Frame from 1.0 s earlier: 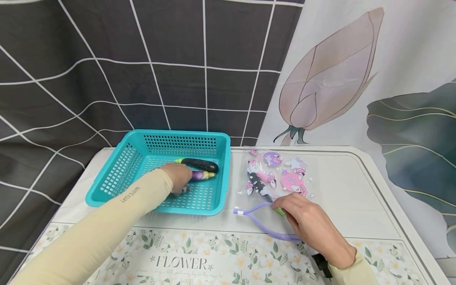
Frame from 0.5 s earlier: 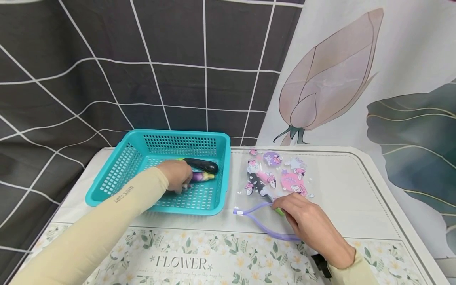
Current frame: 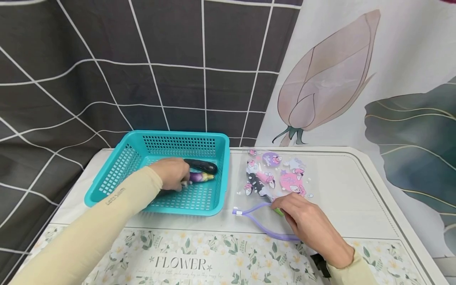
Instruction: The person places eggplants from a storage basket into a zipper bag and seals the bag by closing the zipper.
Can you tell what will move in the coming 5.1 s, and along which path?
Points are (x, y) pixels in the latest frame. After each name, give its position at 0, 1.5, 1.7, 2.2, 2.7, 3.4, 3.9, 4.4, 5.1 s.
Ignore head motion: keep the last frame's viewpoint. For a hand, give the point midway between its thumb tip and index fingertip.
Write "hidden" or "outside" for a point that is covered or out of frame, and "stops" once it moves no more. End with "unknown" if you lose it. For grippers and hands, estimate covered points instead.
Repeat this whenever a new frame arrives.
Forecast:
dark purple eggplant with pale stem: (173, 188) (187, 178) (189, 178) (191, 179) (198, 181) (204, 183) (211, 187) (216, 187) (227, 190)
left hand: (184, 189) (195, 178) (197, 176) (200, 176) (204, 181) (209, 182) (216, 188) (218, 192) (222, 202)

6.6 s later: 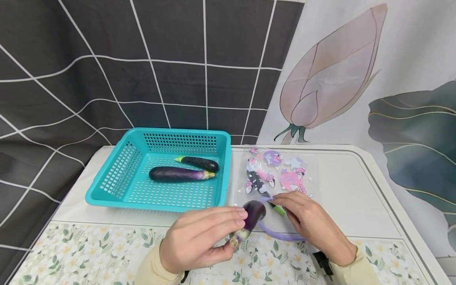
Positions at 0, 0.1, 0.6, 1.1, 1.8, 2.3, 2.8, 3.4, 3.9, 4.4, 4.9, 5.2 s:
dark purple eggplant with pale stem: (249, 219) (250, 220) (256, 224) (260, 226) (261, 225) (262, 225) (262, 223) (263, 220) (263, 220) (263, 217) (262, 215) (262, 213)
left hand: (240, 232) (241, 233) (249, 240) (256, 243) (266, 246) (268, 244) (269, 240) (269, 236) (271, 237) stops

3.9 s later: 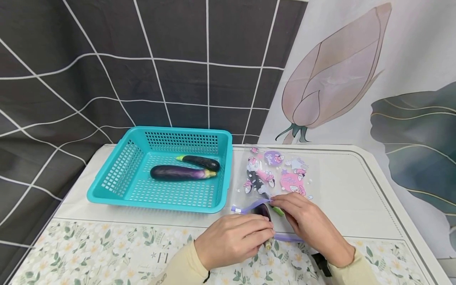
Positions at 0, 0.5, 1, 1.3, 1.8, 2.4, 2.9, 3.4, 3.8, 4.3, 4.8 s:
dark purple eggplant with pale stem: (264, 219) (263, 217) (262, 215) (262, 213) (261, 210) (260, 204) (260, 200) (259, 196) stops
left hand: (271, 236) (273, 237) (271, 234) (274, 235) (276, 236) (274, 235) (274, 231) (275, 229) (276, 230) (275, 229) (272, 226)

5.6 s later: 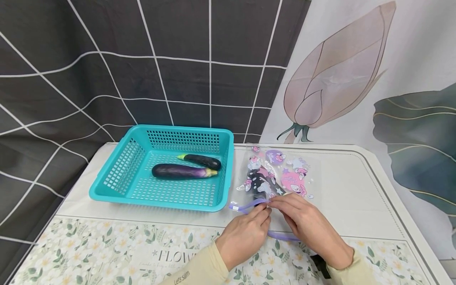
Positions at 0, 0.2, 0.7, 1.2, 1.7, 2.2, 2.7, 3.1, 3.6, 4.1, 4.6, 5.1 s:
left hand: (270, 221) (271, 220) (267, 221) (265, 220) (265, 218) (265, 222) (267, 223) (267, 224) (268, 227) (268, 228) (263, 221) (255, 214)

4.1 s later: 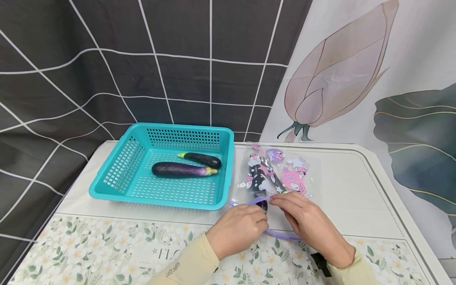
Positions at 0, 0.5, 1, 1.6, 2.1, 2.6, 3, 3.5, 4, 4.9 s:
left hand: (268, 227) (263, 220) (256, 213) (242, 197) (232, 181) (224, 172) (219, 170) (217, 168) (215, 158) (213, 162)

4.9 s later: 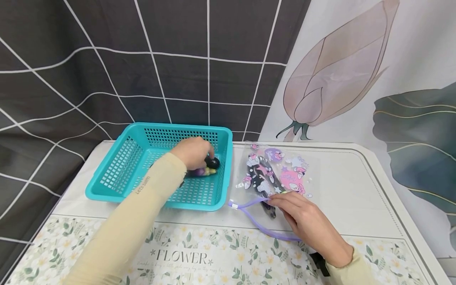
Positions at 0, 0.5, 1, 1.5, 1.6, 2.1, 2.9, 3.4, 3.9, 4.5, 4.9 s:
left hand: (211, 163) (214, 170) (212, 173) (211, 177) (210, 178) (209, 180) (208, 174) (208, 173) (206, 171) (205, 167) (205, 166)

